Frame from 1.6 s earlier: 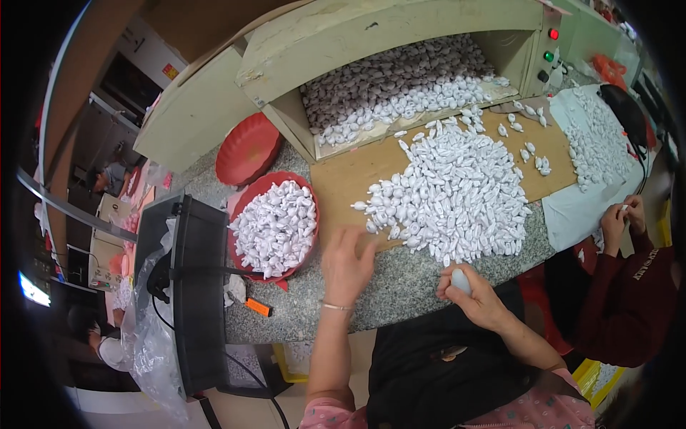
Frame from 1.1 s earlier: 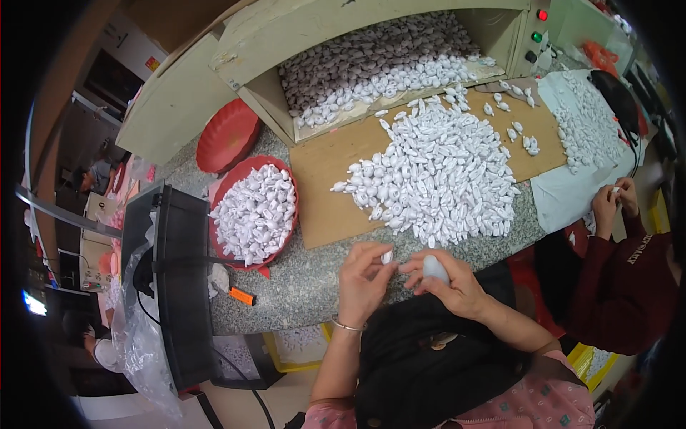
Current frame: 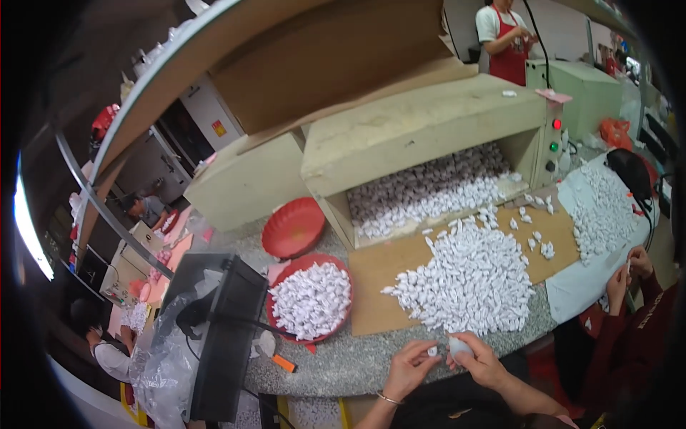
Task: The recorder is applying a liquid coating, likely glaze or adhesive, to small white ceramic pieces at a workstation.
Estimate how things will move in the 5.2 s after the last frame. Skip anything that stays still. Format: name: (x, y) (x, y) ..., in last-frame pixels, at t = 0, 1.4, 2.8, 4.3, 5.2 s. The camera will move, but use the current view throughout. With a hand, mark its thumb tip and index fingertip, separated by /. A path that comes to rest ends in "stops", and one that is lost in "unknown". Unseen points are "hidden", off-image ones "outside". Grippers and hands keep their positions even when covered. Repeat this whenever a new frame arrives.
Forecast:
small translucent glue bottle: (459, 347) (486, 353) (476, 359) (476, 360) (456, 334)
small rounded white piece: (433, 351) (433, 355) (433, 358) (429, 355) (398, 358)
left hand: (436, 359)/(437, 343) (437, 365)/(435, 346) (437, 365)/(433, 350) (432, 363)/(429, 350) (406, 366)/(400, 352)
right hand: (456, 354)/(448, 340) (483, 363)/(488, 345) (470, 368)/(476, 352) (472, 367)/(476, 354) (453, 335)/(453, 332)

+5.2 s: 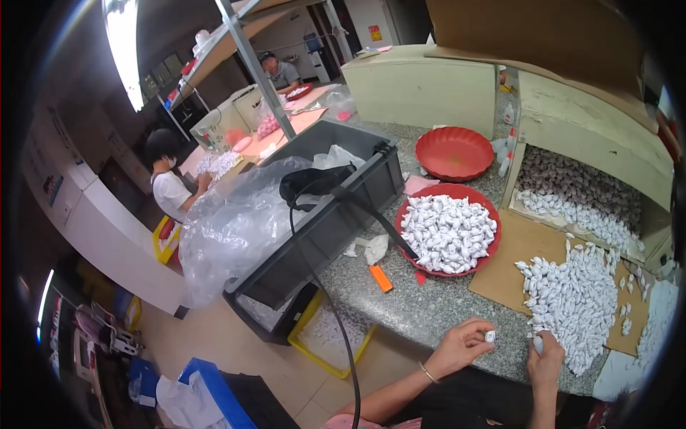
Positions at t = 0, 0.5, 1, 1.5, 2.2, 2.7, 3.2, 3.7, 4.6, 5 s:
small translucent glue bottle: (538, 344) (544, 349) (535, 357) (526, 361) (540, 382) (543, 376) (534, 386) (528, 388) (539, 369) (543, 365)
small rounded white piece: (490, 336) (490, 337) (479, 334) (482, 334) (519, 358) (524, 359) (512, 368) (508, 369) hidden hidden
small elongated white piece: hidden hidden (530, 346) (529, 353) (528, 364) (531, 360) (522, 372) (515, 373) hidden hidden
small rounded white piece: hidden hidden hidden hidden hidden hidden hidden hidden (524, 280) (512, 345)
left hand: (490, 347)/(495, 331) (491, 348)/(495, 332) (477, 345)/(482, 328) (482, 345)/(486, 328) (513, 362)/(525, 350) (519, 364)/(532, 354) (506, 373)/(517, 362) (501, 374)/(512, 365) (523, 287)/(527, 277) (509, 349)/(518, 338)
right hand: (536, 344)/(539, 340) (537, 351)/(543, 342) (532, 359)/(534, 344) (528, 364)/(531, 354) (529, 370)/(535, 365) (531, 367)/(537, 362) (521, 375)/(525, 372) (514, 377)/(518, 375) (530, 368)/(541, 353) (536, 368)/(543, 344)

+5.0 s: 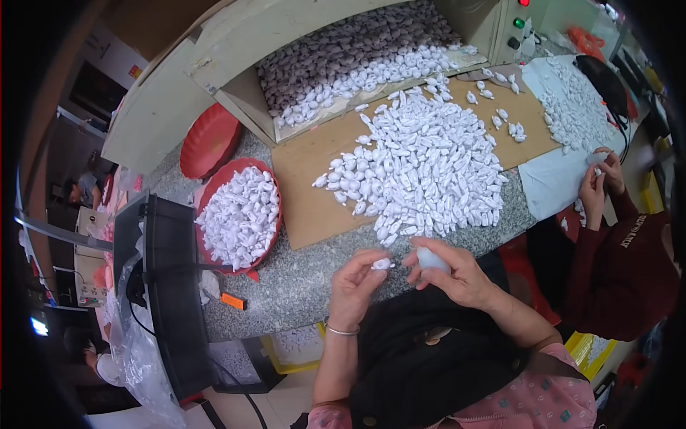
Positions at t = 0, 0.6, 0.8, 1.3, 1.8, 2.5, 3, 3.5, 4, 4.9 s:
small translucent glue bottle: (431, 261) (423, 264) (447, 262) (453, 269) (446, 269) (441, 274) (442, 273) (443, 271) (428, 267) (422, 253)
small rounded white piece: (382, 264) (381, 264) (388, 268) (390, 265) (391, 268) (395, 267) (392, 268) (388, 268) (387, 267) (361, 277)
left hand: (382, 269)/(381, 254) (389, 274)/(383, 249) (395, 280)/(389, 254) (393, 277)/(385, 255) (393, 280)/(385, 258) (395, 278)/(390, 257) (394, 278)/(388, 257) (391, 278)/(385, 258) (392, 273)/(384, 259) (366, 285)/(353, 273)
right hand: (425, 270)/(411, 242) (422, 276)/(408, 253) (443, 276)/(435, 250) (448, 279)/(454, 255) (441, 281)/(446, 259) (438, 284)/(441, 265) unknown

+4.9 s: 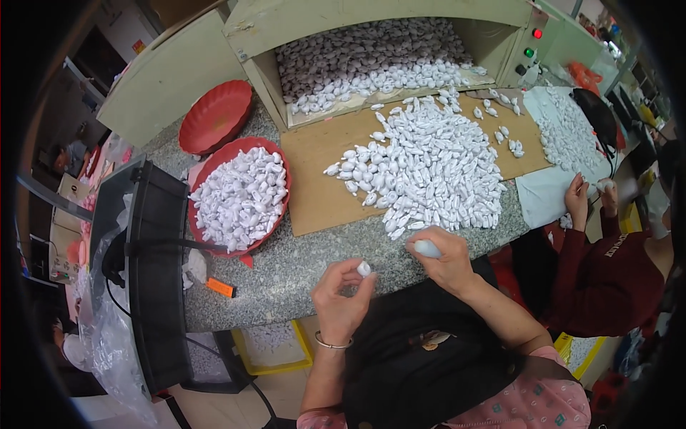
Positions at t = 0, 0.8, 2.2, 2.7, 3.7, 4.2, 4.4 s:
small translucent glue bottle: (427, 248) (419, 244) (441, 262) (445, 264) (436, 260) (437, 238) (423, 246)
small rounded white piece: (364, 268) (357, 265) (411, 269) (406, 271) (405, 266) hidden hidden
left hand: (369, 277)/(357, 263) (364, 272)/(351, 260) (409, 272)/(411, 260) (402, 280)/(405, 264) (405, 275)/(404, 263) (252, 223)/(234, 203) (273, 234)/(256, 214)
right hand: (414, 246)/(414, 239) (416, 247)/(412, 240) (422, 269)/(426, 261) (421, 272)/(423, 268) (412, 265)/(419, 259) (423, 244)/(425, 235) (408, 256)/(410, 241)

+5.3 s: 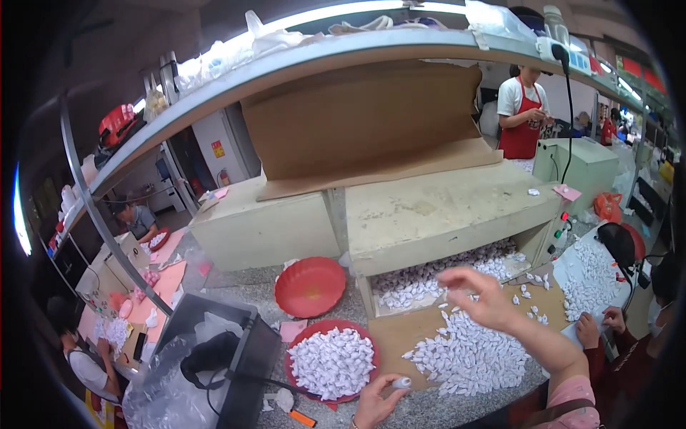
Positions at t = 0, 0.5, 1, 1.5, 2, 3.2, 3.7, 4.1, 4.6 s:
small translucent glue bottle: (401, 383) (356, 364) (342, 352) hidden hidden hidden hidden hidden hidden
bunch of orange lighters: hidden (339, 57) (339, 57) (329, 61) (351, 45) (369, 44) (338, 38) (325, 63) (332, 46)
beige canvas tote bag with purple print: (381, 25) (367, 10) (364, 20) outside stops
left hand: (404, 389)/(400, 380) (366, 367)/(363, 358) (354, 358)/(348, 346) (341, 338)/(334, 326) (334, 340)/(327, 327) (327, 334)/(322, 326) stops
right hand: (446, 300)/(440, 284) (389, 17)/(390, 25) (385, 42)/(381, 32) (344, 59)/(343, 55) (348, 42)/(357, 48) (364, 55)/(360, 52) (321, 51)/(320, 52) (329, 72)/(316, 64) (334, 51)/(325, 40)

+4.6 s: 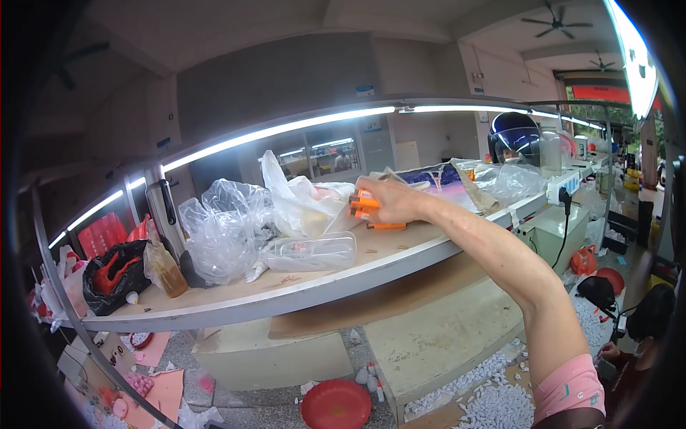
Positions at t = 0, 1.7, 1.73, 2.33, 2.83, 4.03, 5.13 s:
small translucent glue bottle: hidden outside outside outside outside (393, 175) (423, 147)
bunch of orange lighters: (370, 209) (384, 210) (383, 210) (390, 217) (390, 210) (505, 192) (412, 176)
beige canvas tote bag with purple print: (437, 183) (437, 183) (437, 183) (437, 183) (437, 183) (427, 196) (447, 188)
left hand: outside outside outside outside outside (384, 185)/(385, 172) (413, 151)/(416, 145)
right hand: (375, 219)/(359, 198) (391, 226)/(377, 203) (393, 226)/(377, 203) (407, 236)/(392, 216) (405, 233)/(386, 207) (507, 212)/(495, 176) (418, 172)/(407, 167)

